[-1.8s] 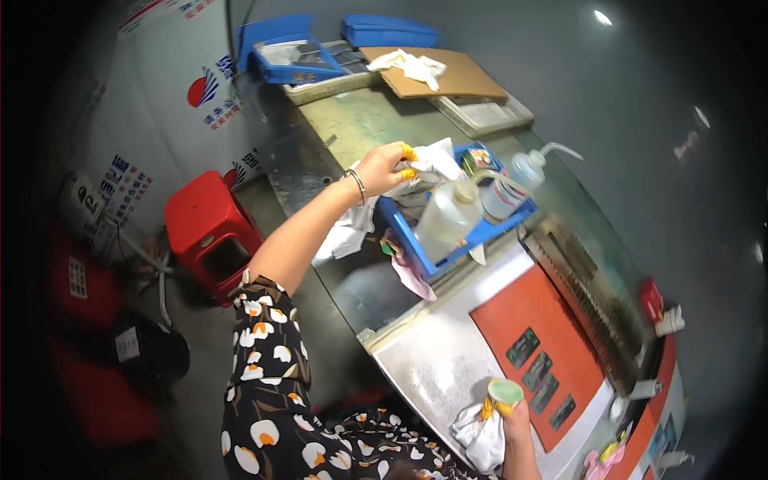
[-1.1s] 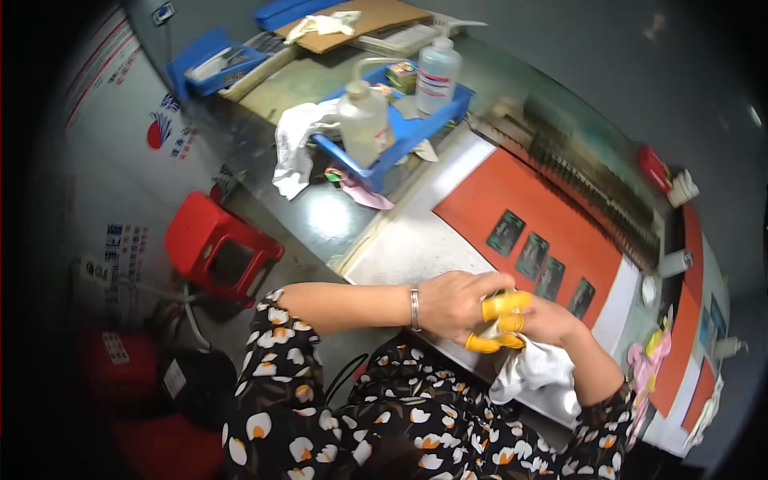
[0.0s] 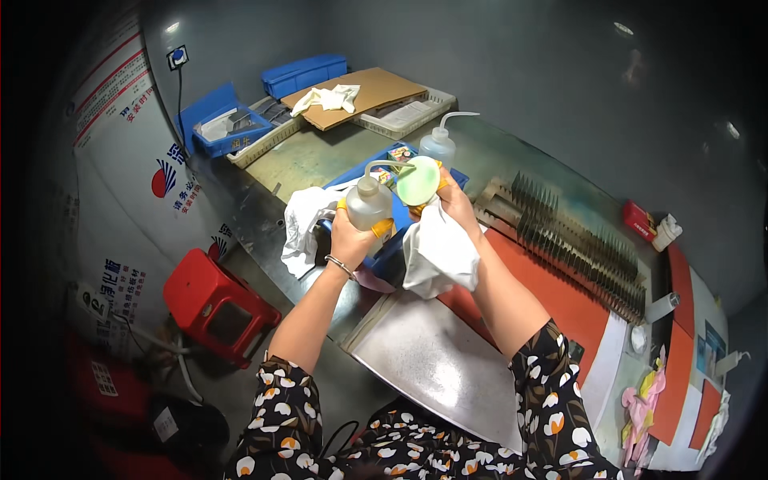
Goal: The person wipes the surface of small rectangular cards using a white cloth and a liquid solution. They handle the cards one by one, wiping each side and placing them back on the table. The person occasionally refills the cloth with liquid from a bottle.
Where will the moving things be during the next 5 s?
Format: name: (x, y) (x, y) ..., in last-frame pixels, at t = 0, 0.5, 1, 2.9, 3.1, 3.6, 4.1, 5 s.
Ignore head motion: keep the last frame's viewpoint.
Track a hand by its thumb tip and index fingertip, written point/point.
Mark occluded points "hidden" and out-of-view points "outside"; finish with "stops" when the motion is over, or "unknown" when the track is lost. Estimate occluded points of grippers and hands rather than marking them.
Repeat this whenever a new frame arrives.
white cloth with round green pad: (432, 234) (432, 225) (560, 356) (556, 401) (555, 398) (534, 370) (508, 337) (579, 406)
left hand: (387, 222)/(362, 199) (371, 223)/(356, 203) (409, 246)/(379, 204) (508, 404)/(524, 376) (509, 398)/(524, 370) (479, 367)/(496, 338) (445, 310)/(449, 278) (475, 301)/(480, 270)
right hand: (416, 193)/(406, 183) (412, 180)/(406, 165) (573, 294)/(560, 286) (558, 359)/(566, 358) (547, 356)/(554, 350) (528, 328)/(533, 322) (502, 301)/(506, 298) (606, 365)/(597, 360)

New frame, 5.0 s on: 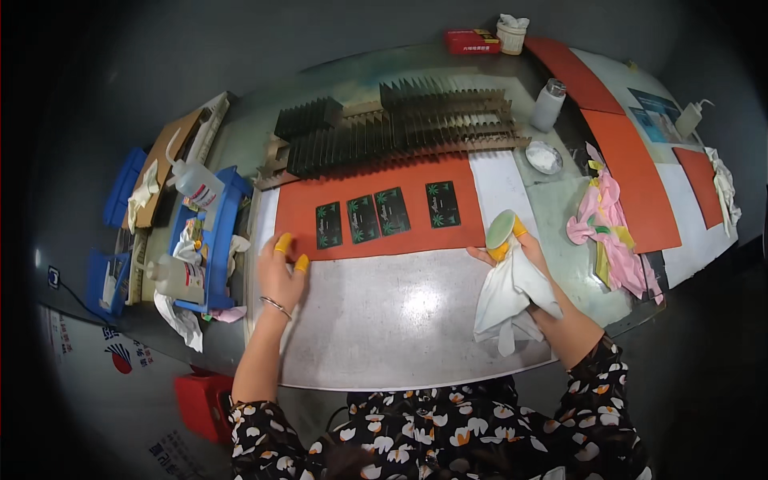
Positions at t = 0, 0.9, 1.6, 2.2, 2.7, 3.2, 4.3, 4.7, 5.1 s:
white cloth with round green pad: (510, 286) (556, 354) (555, 355) (560, 359) (559, 360) (560, 358) (547, 308) (503, 299) (506, 332)
metal card with palm print: (443, 204) (464, 275) (468, 284) stops
metal card with palm print: (391, 211) (391, 211) (398, 218) (403, 301) stops
metal card with palm print: (362, 218) (362, 218) (363, 217) (363, 217) (363, 231) (349, 301) stops
metal card with palm print: (329, 224) (329, 224) (329, 224) hidden hidden (330, 222) (289, 300) stops
left hand: (313, 262)/(292, 235) (482, 299)/(480, 247) (401, 240)/(393, 187) (378, 254)/(352, 190) (367, 254)/(360, 202) (335, 259)/(324, 199) (441, 364)/(443, 328) (466, 365)/(463, 328) (468, 371)/(462, 335)
right hand: (512, 221)/(494, 224) (583, 306)/(573, 305) (582, 307)/(573, 303) (587, 309)/(579, 306) (586, 312)/(579, 306) (589, 309)/(581, 305) (516, 246)/(513, 254) (465, 257)/(476, 246) (474, 289)/(485, 280)

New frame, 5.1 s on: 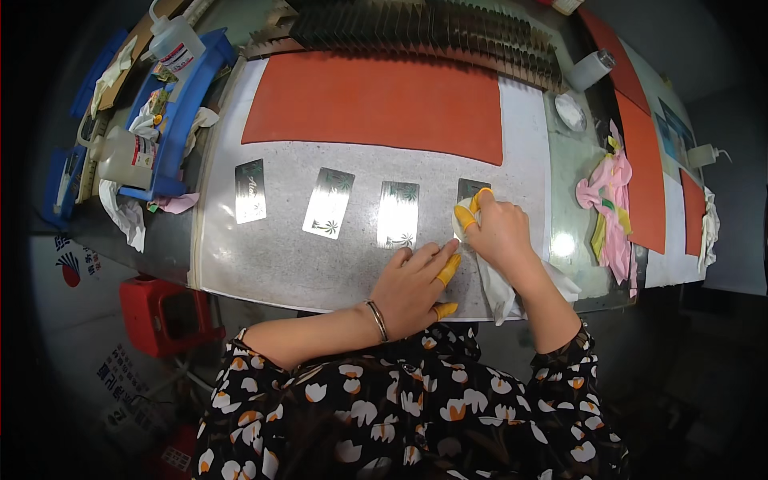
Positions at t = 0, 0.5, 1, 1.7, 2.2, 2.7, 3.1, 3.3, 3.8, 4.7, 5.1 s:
white cloth with round green pad: (492, 274) (489, 321) (435, 243) (425, 301) (376, 260) (332, 242) (299, 234) (321, 250) (550, 359) (530, 316) (530, 317)
metal card with palm print: (472, 199) (472, 199) (472, 199) (472, 199) (472, 199) (472, 199) (472, 199) (472, 199) (476, 213) (465, 219) (465, 219)
metal card with palm print: (398, 215) (398, 215) (398, 215) (398, 215) (398, 215) (398, 215) (398, 215) (398, 215) (398, 215) (400, 220) (420, 221)
left hand: (445, 308)/(447, 265) (379, 300)/(390, 258) (385, 307)/(388, 263) (321, 285)/(317, 245) (329, 287)/(323, 248) (263, 263)/(250, 230) (256, 264)/(247, 241) (229, 247)/(215, 220) (459, 246)/(475, 172) (401, 257)/(412, 173) (413, 248)/(435, 182)
right hand: (468, 217)/(481, 211) (463, 263)/(474, 253) (403, 181)/(420, 175) (374, 249)/(389, 231) (335, 207)/(355, 196) (275, 200)/(291, 183) (257, 192)/(269, 183) (255, 230)/(265, 216) (539, 309)/(532, 311) (553, 265)/(545, 263) (556, 264)/(545, 265)

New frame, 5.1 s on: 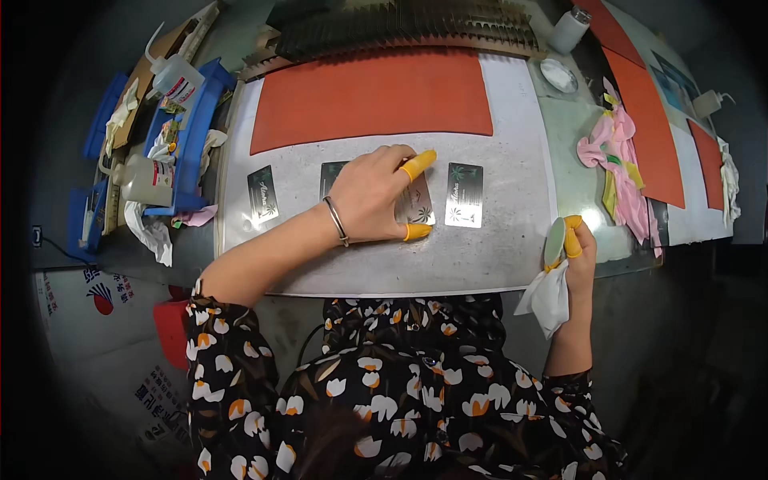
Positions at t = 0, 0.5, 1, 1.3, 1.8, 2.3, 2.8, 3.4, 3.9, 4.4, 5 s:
white cloth with round green pad: (547, 286) (545, 287) (546, 287) (548, 288) (548, 284) (513, 231) (493, 271) (439, 218) (415, 246) (379, 238) (313, 199)
metal card with palm print: (418, 198) (393, 188) stops
metal card with palm print: (332, 178) (337, 199) (321, 186) stops
left hand: (416, 227)/(428, 160) (336, 232)/(343, 159) (315, 224)/(312, 158) (260, 227)/(253, 160) (265, 226)/(252, 167) (428, 283)/(435, 243) (434, 289)/(439, 246) (404, 287)/(396, 240) (336, 272)/(323, 228) (338, 276)/(324, 238) (284, 268)/(270, 238)
right hand: (566, 227)/(557, 230) (561, 232)/(555, 229) (563, 231)/(556, 231) (564, 231)/(558, 230) (564, 226)/(557, 227) (474, 174)/(491, 168) (462, 210)/(477, 204) (401, 167)/(415, 156) (363, 205)/(376, 191) (332, 198)/(346, 186) (268, 176)/(280, 163)

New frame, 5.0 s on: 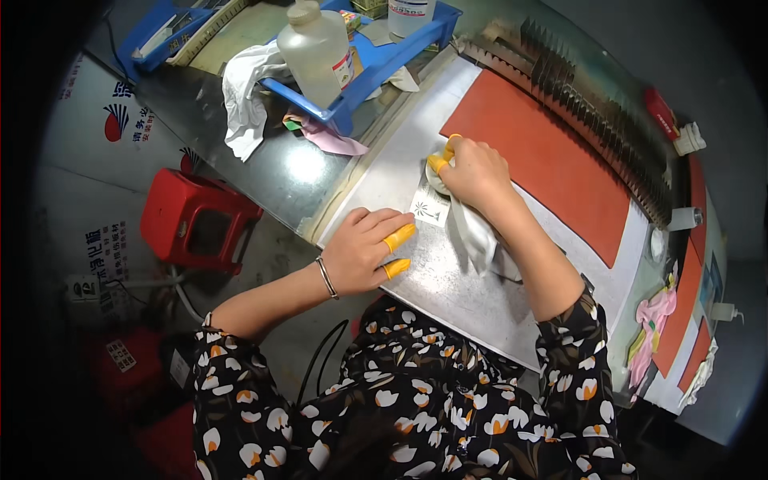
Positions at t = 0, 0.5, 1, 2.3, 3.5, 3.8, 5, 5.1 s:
white cloth with round green pad: (468, 222) (446, 302) (542, 380) (568, 385) stops
metal card with palm print: (431, 202) (431, 202) (430, 195) (578, 74) (530, 44) (557, 171) (575, 73) (576, 74)
left hand: (400, 265)/(410, 230) (384, 247)/(388, 212) (416, 231)/(440, 157) (566, 80)/(579, 62) (512, 25)/(507, 29) (541, 153)/(534, 160) (584, 62)/(569, 53) (584, 64)/(568, 54)
right hand: (440, 168)/(454, 163) (412, 245)/(431, 239) (544, 338)/(548, 339) (590, 362)/(587, 361) (595, 359)/(592, 358) (600, 358)/(596, 356) (595, 359)/(590, 358) (595, 360)/(590, 359)

